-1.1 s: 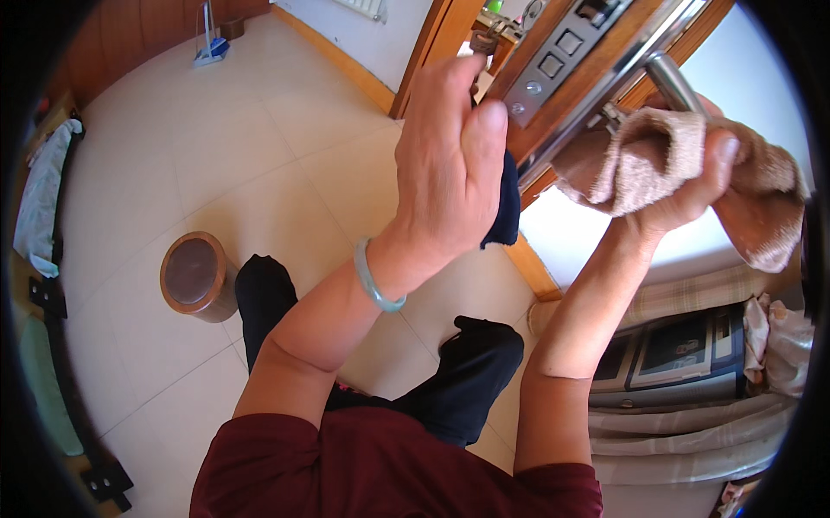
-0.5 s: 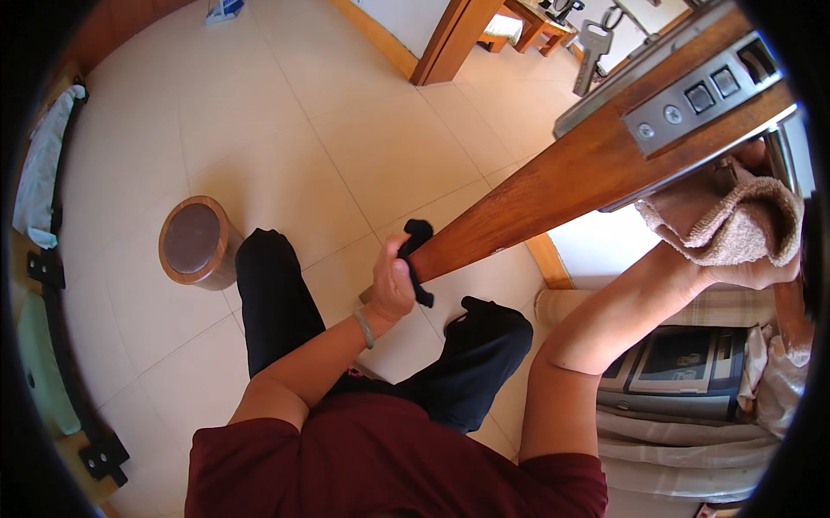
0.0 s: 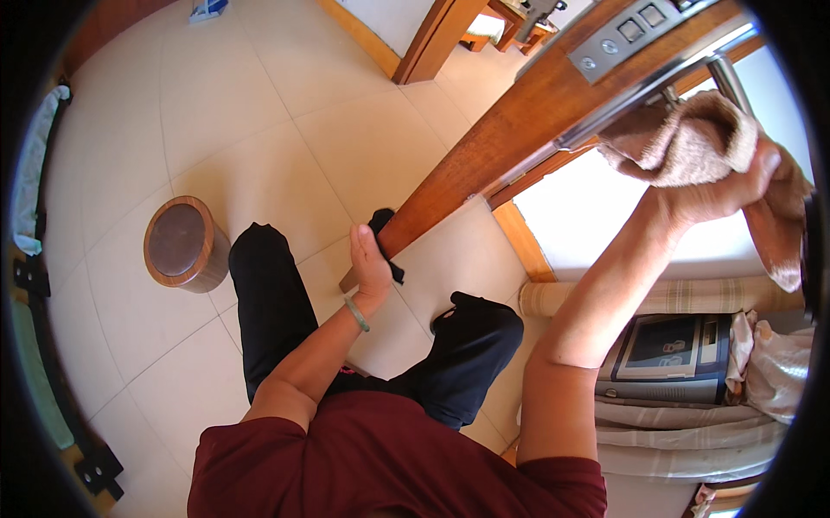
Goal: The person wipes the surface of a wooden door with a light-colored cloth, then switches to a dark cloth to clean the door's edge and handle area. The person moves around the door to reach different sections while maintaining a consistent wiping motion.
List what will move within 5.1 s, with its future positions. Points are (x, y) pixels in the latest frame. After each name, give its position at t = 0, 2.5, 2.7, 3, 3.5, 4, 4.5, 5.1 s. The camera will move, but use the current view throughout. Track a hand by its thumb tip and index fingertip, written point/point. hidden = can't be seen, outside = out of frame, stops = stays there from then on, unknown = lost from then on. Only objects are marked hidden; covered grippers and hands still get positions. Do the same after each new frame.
dark navy cloth: (384, 236) (353, 250) (362, 242) (368, 229) (565, 222) (558, 281) (514, 299) (500, 298)
beige terry towel: (707, 145) hidden (674, 100) (673, 98) (723, 214) (731, 307) (738, 346) (729, 311)
wooden door with metal handle: (538, 117) hidden (540, 111) (514, 87) (592, 171) (627, 286) (652, 328) (624, 286)
left hand: (364, 228)/(373, 233) (336, 242)/(352, 243) (341, 233)/(355, 235) (349, 213)/(361, 223) (571, 105)/(560, 110) (562, 322)/(552, 245) (496, 277)/(521, 270) (460, 273)/(524, 240)

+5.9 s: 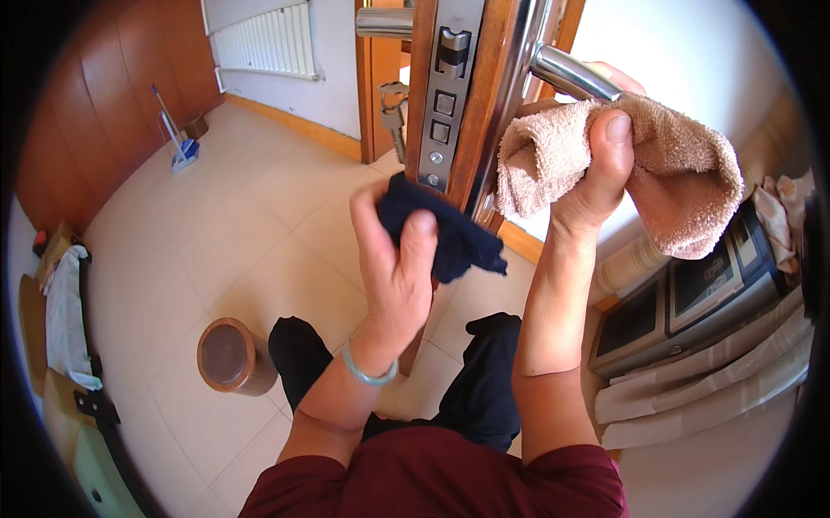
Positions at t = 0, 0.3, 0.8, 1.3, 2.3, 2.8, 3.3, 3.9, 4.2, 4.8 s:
dark navy cloth: (447, 233) (432, 225) (455, 245) (449, 220) (424, 341) (433, 274) (437, 246) (467, 156) (411, 107) (394, 185)
beige terry towel: (635, 155) (592, 140) (608, 150) (580, 127) (631, 158) (591, 140) (615, 151) (602, 144) (548, 123) (554, 128)
wooden door with metal handle: (467, 175) (454, 177) (455, 199) (458, 158) (499, 213) (441, 201) (451, 184) (516, 39) (490, 29) (428, 90)
left hand: (426, 212)/(395, 184) (421, 230)/(384, 187) (448, 245)/(413, 203) (426, 206)/(380, 178) (420, 347)/(412, 325) (420, 261)/(408, 236) (419, 238)/(402, 216) (454, 121)/(387, 74) (391, 63)/(345, 50) (391, 185)/(351, 133)
right hand: (607, 112)/(589, 65) (606, 104)/(581, 58) (635, 121)/(589, 72) (595, 93)/(563, 56) (693, 158)/(606, 89) (603, 103)/(580, 63) (591, 108)/(578, 71) (541, 104)/(569, 86) (484, 83)/(512, 56) (484, 91)/(513, 75)

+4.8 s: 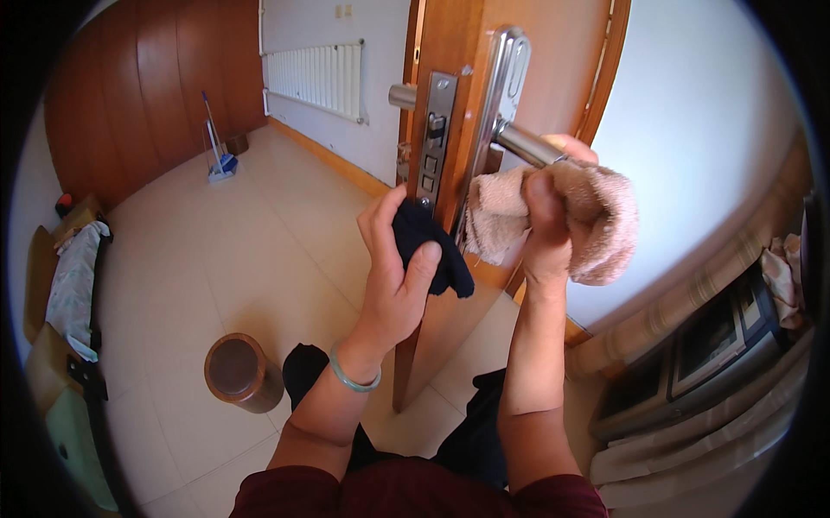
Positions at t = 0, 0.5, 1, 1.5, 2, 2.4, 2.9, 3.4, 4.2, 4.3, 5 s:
dark navy cloth: (434, 243) (428, 322) (434, 246) (399, 137) (428, 79) (401, 110) (380, 123) (429, 220) (371, 300) (374, 289) (390, 299)
beige terry towel: (571, 210) (586, 207) (568, 214) (522, 199) (497, 191) (512, 196) (497, 186) (552, 214) (458, 159) (458, 167) (491, 168)
wooden door with metal handle: (473, 168) (450, 241) (465, 202) (527, 111) (525, 104) (494, 104) (443, 261) (476, 183) (439, 265) (432, 267) (399, 231)
left hand: (432, 244)/(403, 193) (428, 323)/(407, 291) (442, 251)/(392, 210) (415, 140)/(361, 103) (414, 54)/(367, 4) (416, 117)/(352, 59) (397, 141)/(348, 95) (445, 225)/(372, 175) (385, 305)/(350, 287) (383, 292)/(350, 272) (405, 309)/(364, 290)
right hand: (518, 173)/(542, 163) (561, 179)/(573, 139) (517, 198)/(544, 141) (488, 191)/(507, 130) (478, 178)/(498, 122) (478, 179)/(501, 122) (466, 177)/(490, 118) (509, 201)/(540, 142) (446, 152)/(466, 106) (447, 150)/(464, 106) (479, 139)/(493, 110)

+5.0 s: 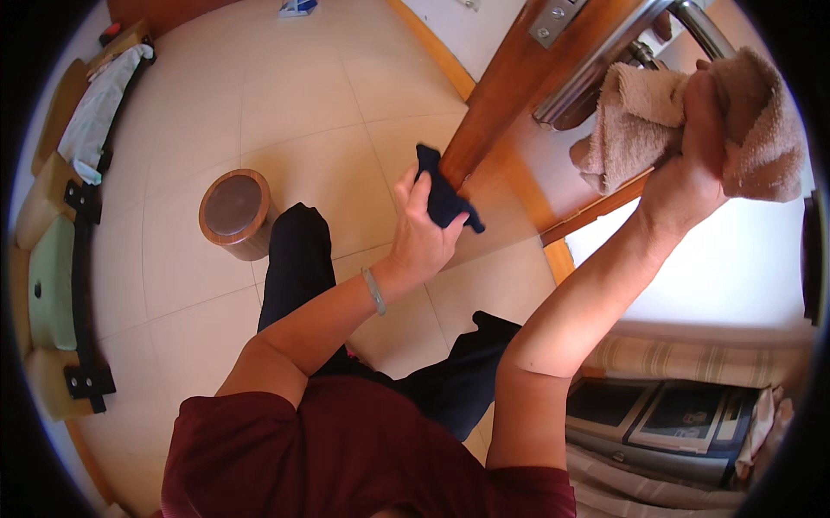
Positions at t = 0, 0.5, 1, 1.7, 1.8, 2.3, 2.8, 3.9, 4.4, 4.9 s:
dark navy cloth: (445, 194) (403, 225) (535, 84) (463, 248) (467, 261) (483, 293) (419, 293) (411, 274) (509, 174) (523, 169)
beige terry towel: (681, 119) (649, 78) (689, 110) (717, 194) (726, 214) (735, 266) (740, 252) (726, 194) (712, 148) (695, 189)
wooden door with metal handle: (519, 117) (494, 119) (573, 184) (557, 157) (573, 165) (614, 223) (609, 224) (603, 165) (552, 125) (590, 148)
left hand: (455, 213)/(419, 170) (416, 240)/(389, 213) (553, 109)/(497, 26) (472, 267)/(452, 212) (458, 257)/(455, 217) (476, 278)/(482, 254) (403, 275)/(413, 276) (401, 243)/(418, 254) (481, 128)/(480, 88) (507, 169)/(511, 145)
right hand: (687, 78)/(717, 65) (652, 37)/(678, 30) (670, 68)/(696, 61) (744, 156)/(770, 152) (749, 170)/(777, 167) (784, 237)/(785, 208) (779, 218)/(778, 192) (756, 149)/(752, 132) (685, 83)/(721, 91) (754, 152)/(758, 139)

